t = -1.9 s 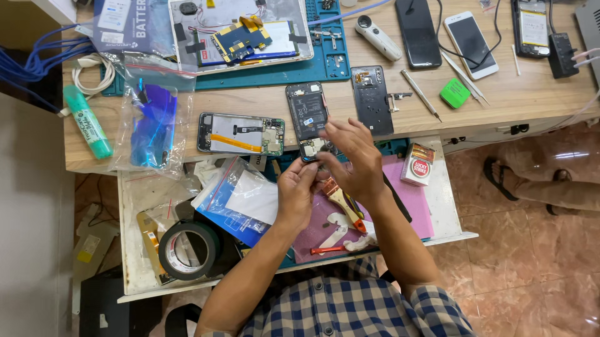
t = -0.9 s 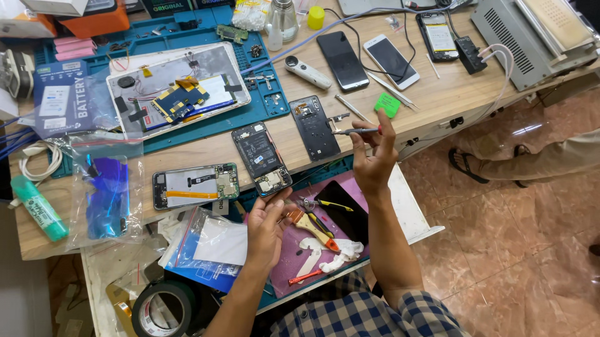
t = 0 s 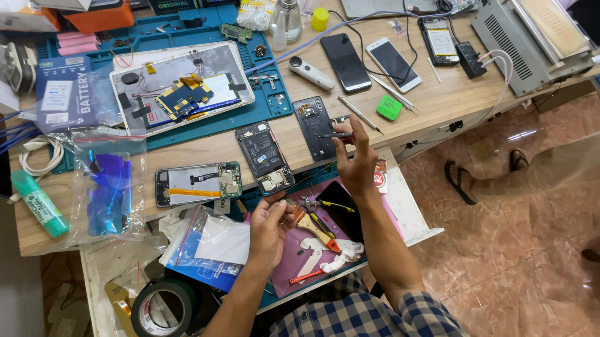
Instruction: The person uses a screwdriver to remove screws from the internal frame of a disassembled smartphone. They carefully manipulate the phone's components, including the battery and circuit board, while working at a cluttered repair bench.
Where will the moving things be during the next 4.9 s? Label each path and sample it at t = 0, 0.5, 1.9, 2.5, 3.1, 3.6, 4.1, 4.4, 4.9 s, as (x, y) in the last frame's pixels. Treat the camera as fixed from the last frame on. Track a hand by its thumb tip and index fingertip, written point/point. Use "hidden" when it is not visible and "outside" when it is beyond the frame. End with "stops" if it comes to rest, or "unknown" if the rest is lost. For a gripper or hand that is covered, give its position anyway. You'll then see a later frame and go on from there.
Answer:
silver screwdriver with red cap: (341, 137) (321, 161) (304, 182) (301, 171) (306, 161) (340, 146) (337, 144) (294, 151) (272, 161)
left hand: (285, 208)/(283, 200) (285, 208)/(290, 201) (276, 204)/(273, 201) (247, 202)/(251, 200) (257, 199)/(263, 197) (264, 198)/(268, 194) (266, 198)/(270, 193) stops
right hand: (336, 143)/(355, 119) (328, 164)/(347, 129) (302, 196)/(322, 155) (307, 177)/(327, 139) (304, 167)/(323, 138) (343, 148)/(364, 127) (336, 149)/(368, 127) (291, 162)/(312, 127) (273, 171)/(285, 139)

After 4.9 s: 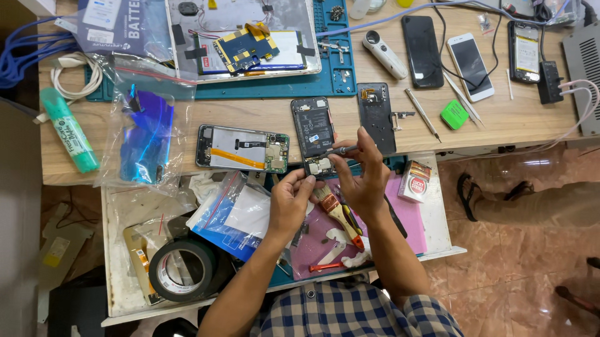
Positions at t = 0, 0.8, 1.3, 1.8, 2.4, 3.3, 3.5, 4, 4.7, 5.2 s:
opened smartphone with black battery: (314, 137) (312, 143) (329, 158) (341, 195) (315, 186) (316, 210) (320, 213) (326, 216) (331, 220) (333, 221)
silver screwdriver with red cap: (339, 152) (378, 151) (414, 152) (396, 157) (355, 168) (371, 171) (371, 171) (372, 172) (360, 179) (360, 182)
left hand: (314, 182)/(319, 176) (321, 183)/(310, 178) (320, 192)/(314, 180) (302, 188)/(313, 187) (267, 184)/(294, 171) (275, 187)/(311, 164) (281, 187)/(316, 165) (286, 189)/(325, 169) (296, 193)/(323, 179) (302, 195)/(323, 178)
right hand: (335, 161)/(365, 133) (374, 160)/(420, 139) (412, 160)/(462, 139) (402, 163)/(422, 130) (363, 172)/(378, 141) (373, 178)/(406, 145) (368, 179)/(406, 146) (363, 183)/(406, 154) (350, 187)/(387, 163) (346, 192)/(381, 168)

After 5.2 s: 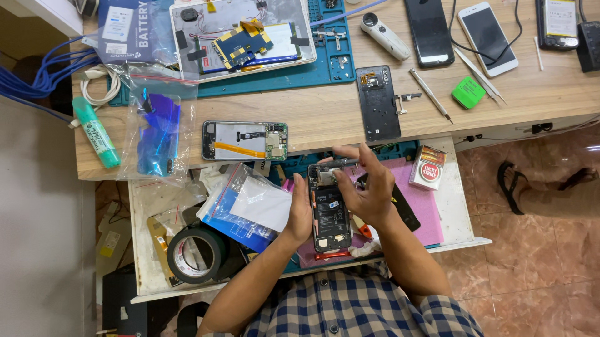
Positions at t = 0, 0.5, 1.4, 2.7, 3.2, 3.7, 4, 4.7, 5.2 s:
silver screwdriver with red cap: (345, 164) (344, 164) (346, 165) (352, 163) (349, 163) (382, 145) (409, 133) (416, 114) (406, 112)
left hand: (299, 182)/(322, 165) (306, 188)/(325, 170) (311, 182)/(333, 167) (305, 181)/(340, 163) (303, 179)/(334, 163) (308, 180)/(338, 165) (334, 190)/(351, 187) stops
right hand: (335, 175)/(363, 147) (339, 172)/(358, 147) (339, 171)/(356, 144) (341, 173)/(360, 151) (344, 172)/(369, 138) (376, 153)/(422, 120) (402, 138)/(443, 122) (409, 131)/(419, 146) (401, 138)/(406, 126)

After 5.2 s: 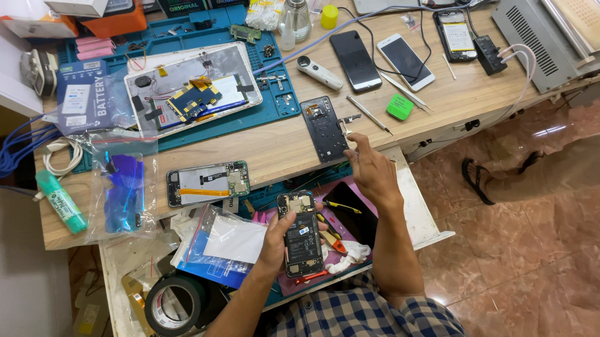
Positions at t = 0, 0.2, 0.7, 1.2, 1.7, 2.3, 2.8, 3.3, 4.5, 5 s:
silver screwdriver with red cap: (347, 133) (344, 133) (341, 127) hidden hidden hidden (361, 140) (364, 142) (355, 142) (342, 162)
left hand: (296, 217)/(312, 209) (298, 218)/(312, 209) (296, 219)/(310, 209) (296, 218)/(309, 207) (297, 218)/(310, 208) (299, 219)/(312, 209) (299, 219)/(312, 209) (297, 216)/(309, 208) (302, 219)/(314, 211) (286, 213)/(277, 187)
right hand: (347, 156)/(350, 145) (351, 155)/(349, 150) (345, 150)/(344, 152) (353, 138)/(346, 133) (356, 132)/(360, 137) (353, 140)/(351, 134) (362, 150)/(366, 143) (363, 147)/(364, 143) (355, 150)/(362, 147) (353, 167)/(362, 155)

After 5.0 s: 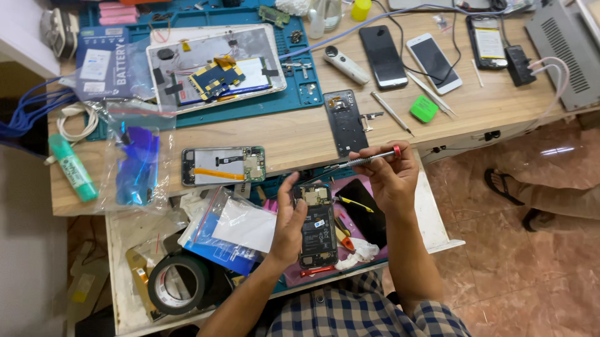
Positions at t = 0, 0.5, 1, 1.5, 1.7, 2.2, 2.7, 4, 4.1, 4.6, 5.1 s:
opened smartphone with black battery: (316, 226) (309, 222) (307, 217) (307, 216) (307, 215) (304, 215) (305, 214) (320, 230) stops
silver screwdriver with red cap: (366, 159) (342, 174) (342, 176) (342, 177) (338, 178) (335, 179) (333, 177) (332, 182) (332, 181) (326, 186) (329, 187)
left hand: (304, 205)/(296, 178) (305, 200)/(314, 195) (308, 200)/(312, 199) (311, 195)/(316, 197) (306, 193)/(309, 196) (305, 193)/(308, 194) (298, 194)/(302, 195) (287, 201)/(312, 189) (286, 200)/(311, 188) (287, 202)/(312, 189) (291, 200)/(316, 187)
right hand: (376, 165)/(387, 154) (354, 176)/(361, 164) (354, 179)/(362, 166) (352, 180)/(361, 168) (350, 183)/(359, 170) (347, 185)/(358, 174) (330, 189)/(357, 153) (327, 194)/(354, 163) (326, 193)/(354, 163) (321, 198)/(342, 171) (321, 196)/(340, 174)

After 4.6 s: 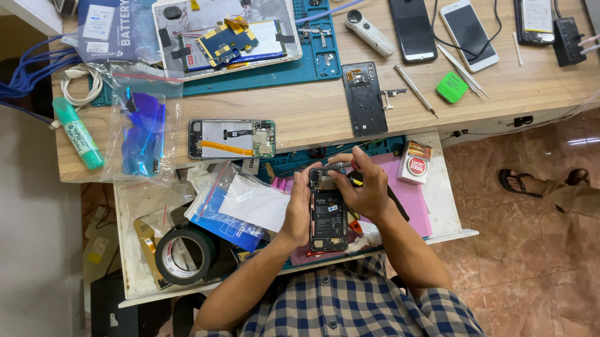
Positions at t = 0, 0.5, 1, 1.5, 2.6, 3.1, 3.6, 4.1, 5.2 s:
opened smartphone with black battery: (328, 210) (330, 210) (331, 211) (331, 213) (335, 215) (335, 214) (331, 202) (310, 151) (313, 132)
silver screwdriver with red cap: (337, 166) (342, 167) (341, 172) (340, 169) (341, 172) (340, 170) (395, 156) (341, 183) hidden
left hand: (296, 180)/(322, 168) (299, 178)/(327, 166) (303, 178)/(329, 167) (306, 176)/(334, 163) (308, 181)/(336, 171) (308, 182)/(335, 171) (301, 179)/(315, 161) (266, 155)/(280, 130) (251, 165)/(261, 168)
right hand: (331, 177)/(356, 150) (332, 176)/(355, 154) (331, 180)/(349, 154) (337, 176)/(351, 153) (329, 181)/(345, 155) (328, 182)/(341, 158) (386, 165)/(449, 140) (329, 196)/(333, 171) (356, 158)/(336, 144)

